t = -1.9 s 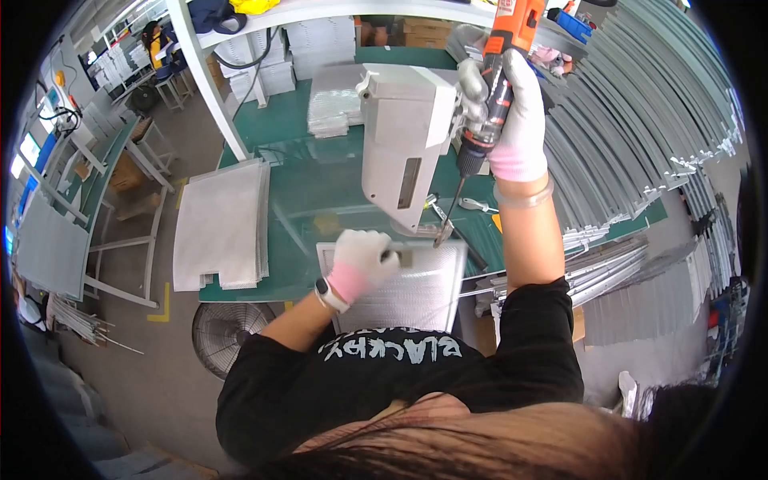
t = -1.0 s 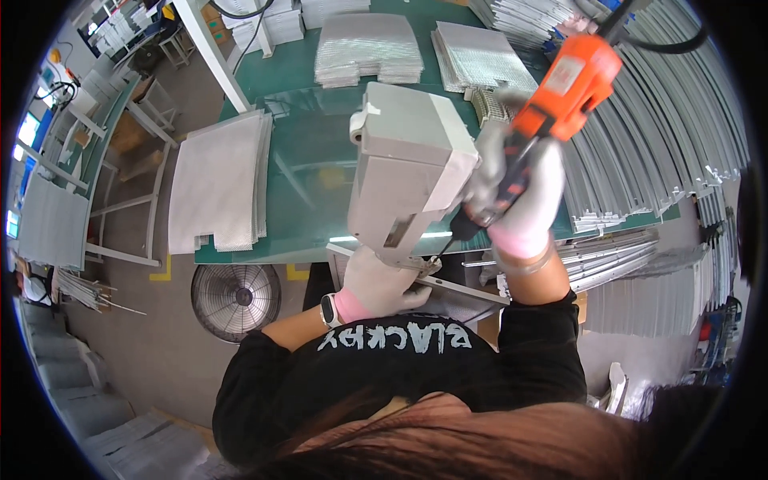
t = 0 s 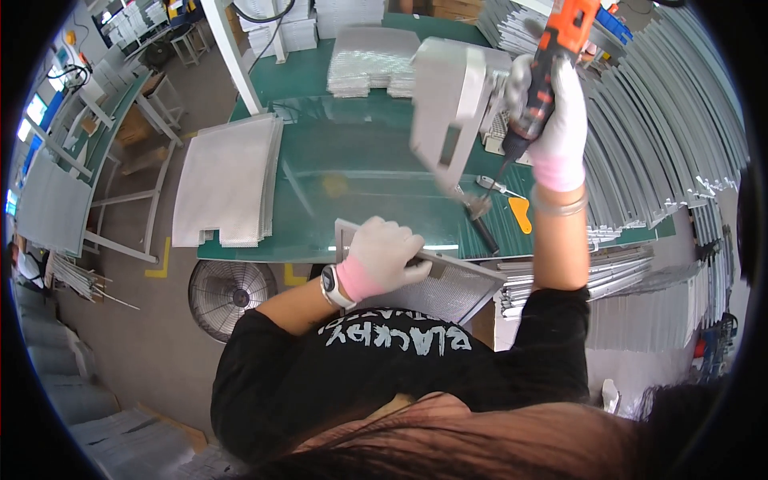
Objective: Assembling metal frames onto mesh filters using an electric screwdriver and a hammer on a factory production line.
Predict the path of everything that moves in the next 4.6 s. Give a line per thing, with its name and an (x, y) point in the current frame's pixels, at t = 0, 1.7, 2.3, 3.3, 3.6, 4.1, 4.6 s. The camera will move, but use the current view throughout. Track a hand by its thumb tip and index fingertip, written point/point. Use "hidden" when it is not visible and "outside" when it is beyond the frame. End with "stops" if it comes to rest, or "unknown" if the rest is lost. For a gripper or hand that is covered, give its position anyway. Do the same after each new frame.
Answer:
orange electric screwdriver with screw feeder: (544, 78) outside stops
framed mesh filter: (426, 282) (644, 353) (522, 336) (515, 336) (515, 338) (536, 333) (536, 333)
fine notched mesh sheet: hidden (243, 172) (230, 180) (279, 153) (291, 153) (413, 192) (395, 186)
left hand: (425, 261)/(413, 249) (264, 214)/(244, 197) (226, 212)/(208, 220) (303, 201)/(283, 197) (323, 216)/(306, 208) (373, 236)/(373, 200) (380, 220)/(377, 196)
right hand: (560, 61)/(523, 37) (613, 410)/(620, 416) (517, 366)/(522, 371) (494, 365)/(503, 366) (494, 364)/(501, 366) (523, 304)/(539, 298) (409, 141)/(415, 126)

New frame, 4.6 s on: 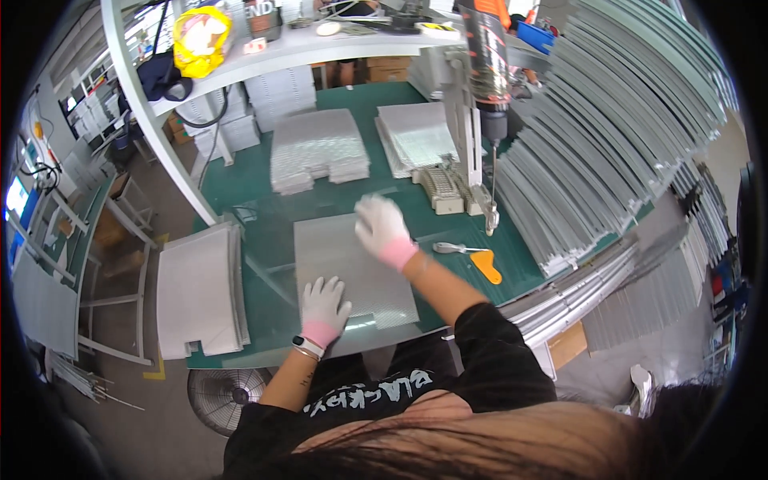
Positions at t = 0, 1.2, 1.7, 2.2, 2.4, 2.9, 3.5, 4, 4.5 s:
fine notched mesh sheet: (353, 274) (309, 277) (309, 277) (309, 277) (309, 277) (309, 277) hidden hidden hidden
notched expanded metal mesh sheet: (318, 144) (307, 249) (356, 257) (322, 254) (320, 269) (323, 277) (328, 271) stops
left hand: (348, 306)/(340, 283) (249, 291)/(280, 273) (306, 318)/(297, 296) (301, 319)/(271, 295) (303, 322)/(280, 299) (307, 328)/(287, 309) (308, 327)/(293, 301) (310, 326)/(297, 301) (313, 314)/(298, 294)
right hand: (358, 225)/(361, 209) (403, 286)/(417, 248) (430, 301)/(428, 274) (391, 300)/(387, 275) (385, 302)/(386, 277) (383, 305)/(384, 281) (384, 246)/(381, 227) (424, 147)/(450, 133) (420, 181)/(450, 157)

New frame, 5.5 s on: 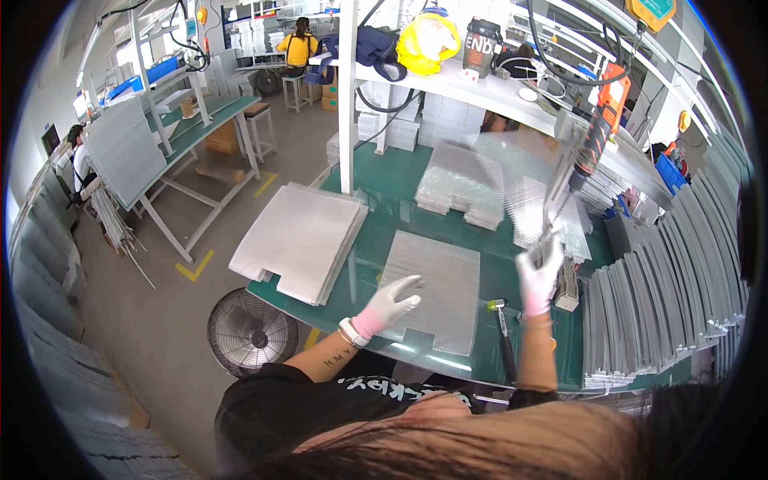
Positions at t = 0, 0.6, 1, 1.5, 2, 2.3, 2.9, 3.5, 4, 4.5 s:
shiny notched metal mesh sheet: (528, 186) (441, 265) (434, 286) (433, 289) (426, 304) (423, 308) (423, 308) (423, 308) (425, 312) (429, 336)
gray plastic latch handle: hidden hidden hidden hidden (554, 287) (519, 286) (409, 374) (406, 372) (414, 369) (438, 392)
left hand: (418, 302)/(420, 278) (393, 302)/(380, 269) (396, 318)/(385, 285) (396, 317)/(385, 285) (387, 332)/(392, 302) (380, 380)/(381, 377) (384, 363)/(390, 370) (394, 373)/(399, 378) (425, 350)/(440, 325) (437, 380)/(454, 358)
right hand: (521, 256)/(557, 236) (475, 326)/(502, 296) (462, 334)/(481, 313) (461, 333)/(474, 316) (536, 294)/(546, 281) (519, 289)/(525, 287) (413, 380)/(408, 378) (428, 376)/(420, 379) (420, 373)/(403, 378) (448, 385)/(442, 384)

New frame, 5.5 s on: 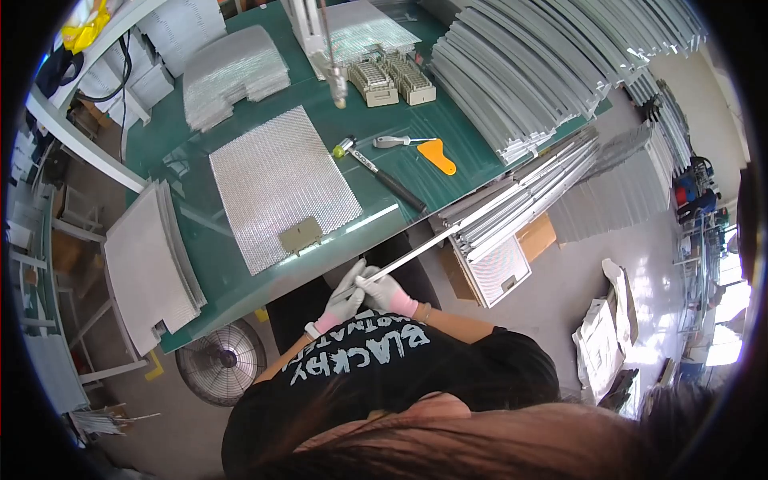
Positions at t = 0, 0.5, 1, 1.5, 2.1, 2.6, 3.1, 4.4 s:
shiny notched metal mesh sheet: (284, 186) (284, 186) (284, 186) (263, 195) (262, 171) (265, 180) (247, 169) (226, 94)
gray plastic latch handle: (300, 235) (300, 235) (300, 235) (276, 254) (274, 220) (284, 229) (290, 246) (255, 214)
aluminum frame strip: (450, 232) (372, 308) (394, 269) (378, 243) (367, 245) (378, 241) (379, 245) (340, 152)
left hand: (361, 286)/(362, 264) (133, 332)/(161, 306) (273, 289)/(241, 276) (318, 222)/(332, 217) (322, 189)/(328, 186) (252, 248)/(252, 239) (234, 275)/(215, 251) (213, 240)/(203, 230)
right hand: (359, 276)/(358, 279) (583, 170)/(570, 166) (358, 163)/(352, 172) (369, 235)/(368, 204) (352, 225)/(344, 198) (329, 187)/(332, 186) (349, 196)/(351, 193) (324, 166)/(317, 148)

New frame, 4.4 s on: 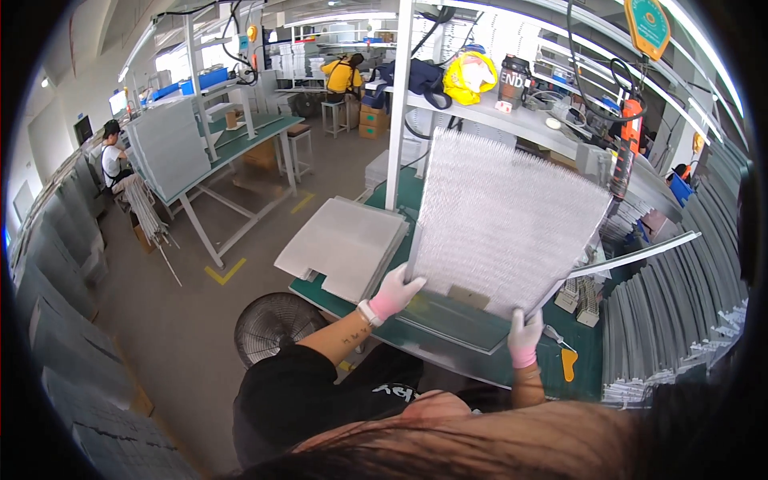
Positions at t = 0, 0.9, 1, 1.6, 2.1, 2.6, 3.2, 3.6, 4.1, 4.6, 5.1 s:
shiny notched metal mesh sheet: (504, 222) (468, 292) (471, 290) (453, 341) (453, 361) (458, 344) (486, 289) (456, 359) (453, 365) (447, 370) (484, 294)
gray plastic latch handle: (468, 296) (454, 321) (456, 320) (460, 301) (457, 313) (471, 302) (465, 309) (459, 314) (460, 317) (454, 320) (460, 313)
aluminum frame strip: (534, 310) (534, 316) (539, 315) (521, 347) (516, 370) (521, 349) (580, 299) (515, 365) (516, 370) (514, 373) (582, 311)
left hand: (423, 283)/(422, 272) (415, 287)/(418, 273) (416, 283)/(422, 271) (400, 339)/(419, 336) (417, 336)/(427, 333) (444, 321)/(444, 329) (419, 295)/(413, 294) (396, 350)/(418, 336) (447, 336)/(450, 336) (455, 345)/(457, 344) (363, 307)/(417, 290)
right hand: (517, 311)/(522, 298) (516, 314)/(520, 306) (521, 314)/(522, 305) (542, 372)/(533, 365) (533, 405)/(527, 394) (540, 371)/(530, 371) (549, 309)/(536, 313) (526, 420)/(520, 392) (534, 402)/(520, 393) (547, 383)/(522, 387) (543, 314)/(537, 314)

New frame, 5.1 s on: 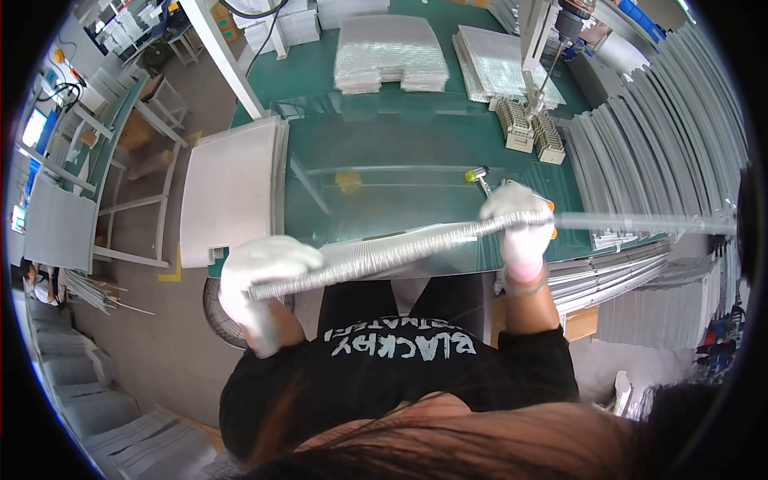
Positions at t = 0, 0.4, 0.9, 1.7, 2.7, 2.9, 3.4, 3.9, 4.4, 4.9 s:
shiny notched metal mesh sheet: (396, 252) (380, 204) (378, 200) (358, 225) (348, 211) (350, 213) (358, 172) (371, 173) (381, 165) (386, 157)
gray plastic latch handle: (383, 250) (382, 249) (380, 247) (364, 266) (356, 265) (356, 263) (333, 239) hidden hidden hidden
aluminum frame strip: (564, 221) (535, 153) (477, 197) (458, 232) (455, 228) (456, 227) (456, 182) (478, 208) (480, 197) (483, 198)
hammer with yellow-green tip: (481, 182) (481, 182) (481, 182) (481, 182) (481, 182) (481, 182) (490, 205) (580, 209) (649, 209) (624, 226)
left hand: (256, 326)/(302, 268) (286, 216)/(278, 205) (280, 197)/(273, 186) (289, 200)/(280, 187) (268, 166)/(251, 153) (267, 167)/(249, 154) (273, 126)/(266, 102) (489, 186)/(486, 167) (484, 169)/(463, 152) (490, 170)/(466, 150)
right hand: (502, 216)/(492, 213) (479, 168)/(478, 156) (479, 165)/(515, 107) (413, 190)/(373, 181) (385, 172)/(327, 154) (383, 174)/(329, 156) (492, 198)/(496, 177) (570, 245)/(580, 210) (611, 238)/(639, 201) (579, 244)/(608, 210)

